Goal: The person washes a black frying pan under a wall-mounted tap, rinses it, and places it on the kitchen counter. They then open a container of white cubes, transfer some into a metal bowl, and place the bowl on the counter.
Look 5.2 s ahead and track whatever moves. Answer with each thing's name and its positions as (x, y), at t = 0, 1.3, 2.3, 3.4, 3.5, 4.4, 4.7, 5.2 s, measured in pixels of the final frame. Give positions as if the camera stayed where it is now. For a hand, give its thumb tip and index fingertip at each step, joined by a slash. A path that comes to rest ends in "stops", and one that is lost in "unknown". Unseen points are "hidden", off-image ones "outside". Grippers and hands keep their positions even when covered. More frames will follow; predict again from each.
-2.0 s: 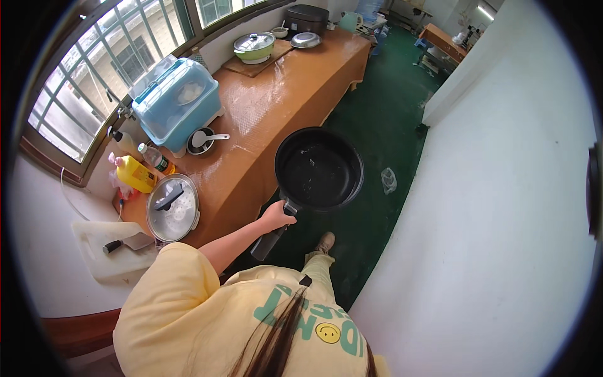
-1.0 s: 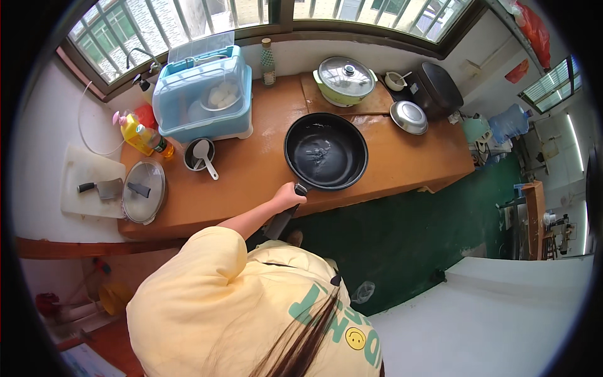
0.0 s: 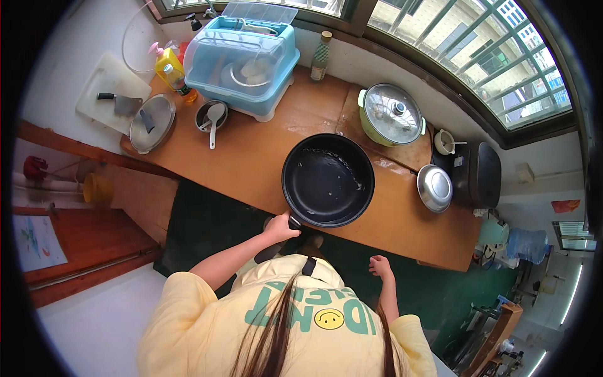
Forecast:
translucent dish rack cover: (234, 64) (234, 64) (239, 63) (218, 32) (218, 31) (227, 39) (234, 60) (236, 61)
metal bowl of white chunks: (253, 73) (253, 73) (253, 73) (255, 69) (259, 70) (234, 96) (290, 171) (388, 224)
left hand: (299, 232)/(293, 213) (264, 344)/(269, 361) (227, 90)/(230, 91) (204, 32)/(201, 39) (209, 31)/(206, 37) (203, 43)/(201, 47) (214, 83)/(214, 85) (251, 104)/(249, 104)
right hand: (371, 261)/(373, 261) (317, 290)/(316, 291) (304, 238)/(309, 235) (262, 85)/(266, 84) (265, 82)/(269, 83) (254, 109)/(252, 110) (317, 191)/(314, 188) (397, 247)/(394, 243)

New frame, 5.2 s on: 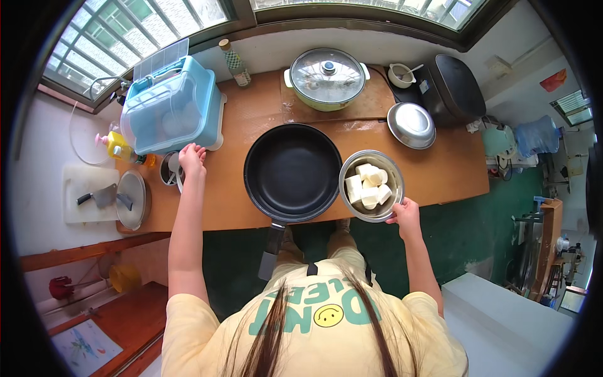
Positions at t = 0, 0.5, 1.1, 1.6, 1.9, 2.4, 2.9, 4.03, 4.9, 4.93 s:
metal bowl of white chunks: (371, 186) (393, 176) (410, 186) (415, 149) (402, 109) (365, 70) (366, 70) (401, 183) stops
glass pot lid with knob: (327, 75) (327, 75) (323, 77) (313, 58) (256, 72) (199, 136) (197, 146) (322, 75) stops
left hand: (193, 143)/(193, 143) (288, 99)/(288, 99) (317, 69)/(316, 64) (308, 53)/(303, 44) (246, 68)/(236, 60) (187, 137)/(177, 130) (185, 147)/(176, 140) (317, 66)/(316, 64) (322, 70)/(318, 66) (323, 70)/(318, 66)
right hand: (393, 204)/(389, 201) (403, 190)/(402, 190) (421, 202)/(419, 200) (430, 160)/(427, 161) (420, 116)/(417, 118) (383, 65)/(386, 67) (384, 61)/(387, 63) (415, 196)/(413, 195) stops

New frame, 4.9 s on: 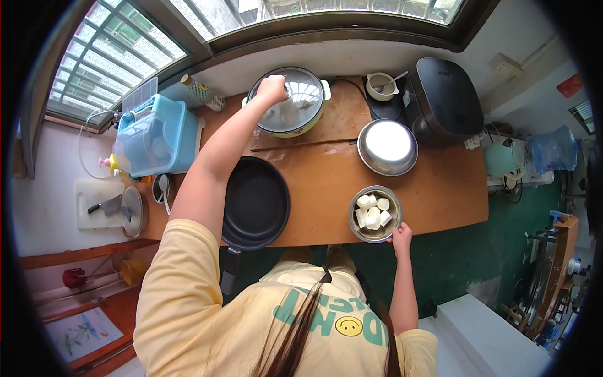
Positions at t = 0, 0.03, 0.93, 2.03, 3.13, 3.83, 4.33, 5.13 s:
black power cord: (349, 83) (349, 83) (349, 83) (354, 92) (345, 103) (349, 112) (346, 110) (313, 95)
left hand: (284, 93)/(281, 88) (284, 93)/(281, 88) (177, 214)/(174, 208) (220, 119)/(223, 119) (231, 94)/(235, 94) (233, 90)/(236, 91) (235, 89)/(238, 91) (233, 96)/(236, 97)
right hand: (393, 227)/(392, 225) (393, 227)/(392, 225) (292, 150)/(301, 134) (337, 83)/(335, 82) (325, 86)/(323, 86) (321, 87)/(319, 88) stops

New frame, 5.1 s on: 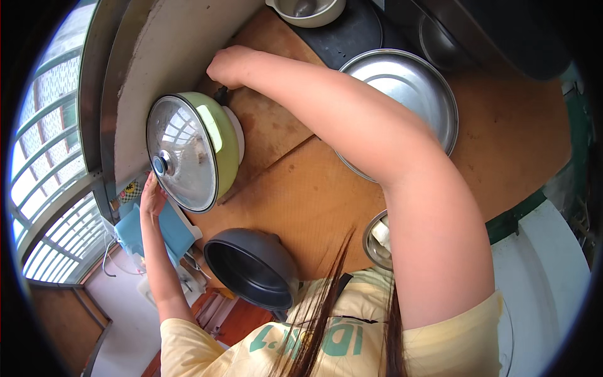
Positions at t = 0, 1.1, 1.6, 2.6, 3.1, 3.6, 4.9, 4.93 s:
green electric pot: (199, 151) (201, 149) (199, 150) (199, 157) (200, 157) (203, 156) (210, 143) (199, 150)
black power cord: (222, 93) (216, 96) (221, 95) (232, 95) (231, 93) (271, 66) stops
left hand: (155, 174)/(162, 165) (158, 171)/(165, 164) (154, 170)/(162, 162) (153, 171)/(161, 165) (155, 171)/(161, 166) (155, 170)/(164, 165) (162, 161)/(171, 155) (162, 160)/(172, 153)
right hand: (230, 79)/(226, 79) (231, 87)/(228, 84) (227, 89)/(223, 87) (233, 90)/(229, 91) (232, 93)/(231, 93) (237, 91)/(237, 92) (249, 97)/(262, 97) (246, 103)/(259, 105)

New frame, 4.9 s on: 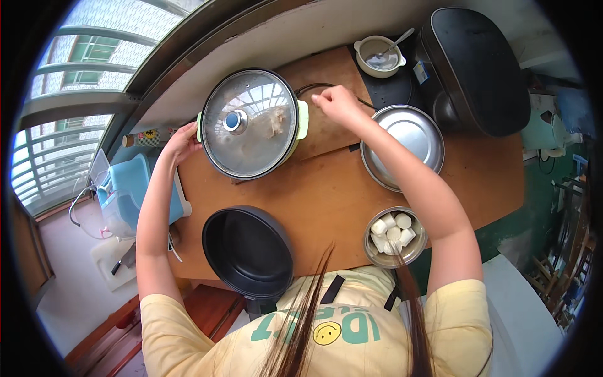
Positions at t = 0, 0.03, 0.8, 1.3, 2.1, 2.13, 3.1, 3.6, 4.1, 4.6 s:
metal bowl of white chunks: (395, 237) (395, 237) (395, 237) (395, 237) (395, 237) (395, 237) (395, 237) (395, 237) (396, 232) (304, 283)
left hand: (197, 122)/(207, 121) (197, 122)/(208, 120) (207, 125)/(215, 127) (183, 199)/(193, 196) (220, 314)/(225, 312) (220, 315)/(226, 314) (223, 319)/(228, 318) (239, 305)/(242, 306) (241, 307)/(243, 307) (219, 290)/(225, 290)
right hand: (316, 104)/(323, 108) (314, 107)/(320, 113) (309, 79)/(313, 83) (297, 169)/(301, 149) (277, 163)/(294, 136) (279, 162)/(296, 134) (289, 149)/(300, 122) (346, 251)/(341, 246) (403, 235)/(406, 227) (347, 274)/(347, 275)

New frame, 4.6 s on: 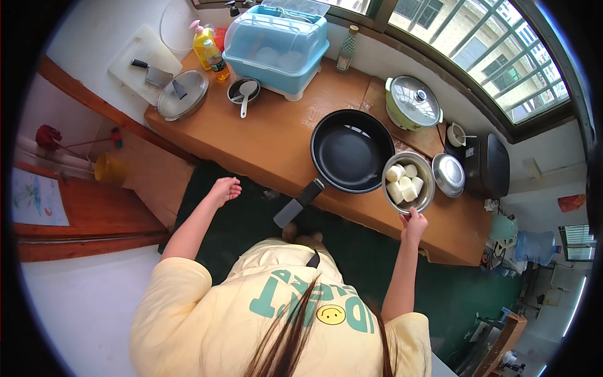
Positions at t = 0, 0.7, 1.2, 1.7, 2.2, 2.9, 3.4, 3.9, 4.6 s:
translucent dish rack cover: (269, 45) (273, 48) (260, 27) (261, 12) (257, 12) (257, 27) (262, 35) (269, 47) (269, 45)
metal bowl of white chunks: (408, 183) (269, 137) (255, 82) (283, 48) (279, 52) (269, 48) (264, 46) stops
left hand: (234, 177)/(238, 183) (257, 67)/(261, 73) (244, 33)/(247, 40) (246, 11)/(251, 18) (246, 15)/(249, 24) (244, 40)/(247, 48) (248, 53)/(250, 60) (254, 66)/(256, 73) (238, 137)/(236, 135)
right hand: (412, 207)/(410, 209) (290, 165)/(286, 168) (275, 106)/(272, 110) (295, 61)/(296, 63) (286, 59)/(287, 60) (282, 57)/(282, 61) (278, 67)/(286, 61) (268, 192)/(272, 190) (307, 205)/(316, 208)

